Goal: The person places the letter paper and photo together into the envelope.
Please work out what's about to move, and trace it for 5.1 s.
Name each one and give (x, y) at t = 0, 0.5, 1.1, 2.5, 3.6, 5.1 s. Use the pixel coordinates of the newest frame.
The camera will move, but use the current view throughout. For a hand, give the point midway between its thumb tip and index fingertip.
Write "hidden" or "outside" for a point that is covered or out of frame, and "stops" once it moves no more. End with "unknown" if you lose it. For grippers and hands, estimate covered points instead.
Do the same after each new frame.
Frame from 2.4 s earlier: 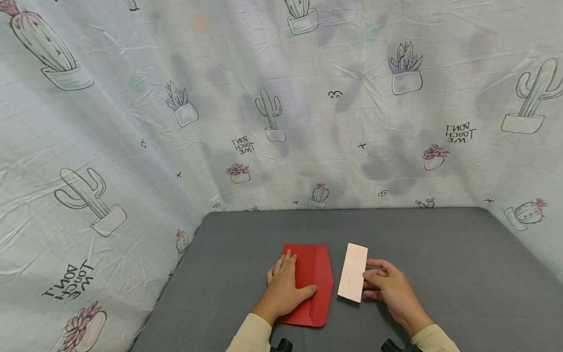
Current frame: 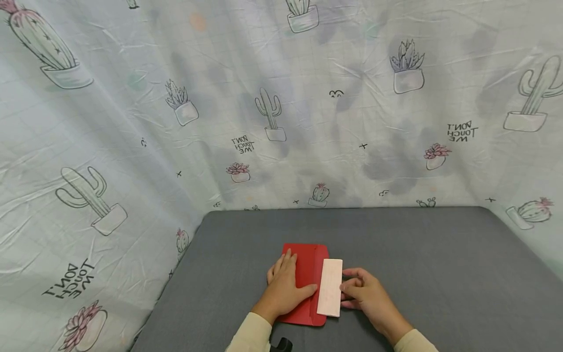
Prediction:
pale pink folded letter paper with photo: (330, 287) (328, 288) (324, 287) (317, 284) (315, 276) hidden
right hand: (339, 282) (339, 282) (334, 284) (329, 281) (320, 279) (324, 268)

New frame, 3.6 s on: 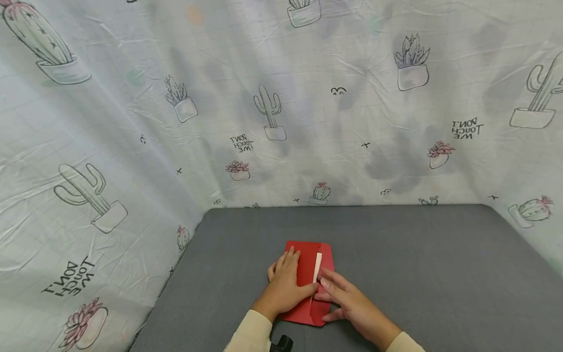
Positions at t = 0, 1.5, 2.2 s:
right hand: (320, 277) (324, 267) (338, 261)

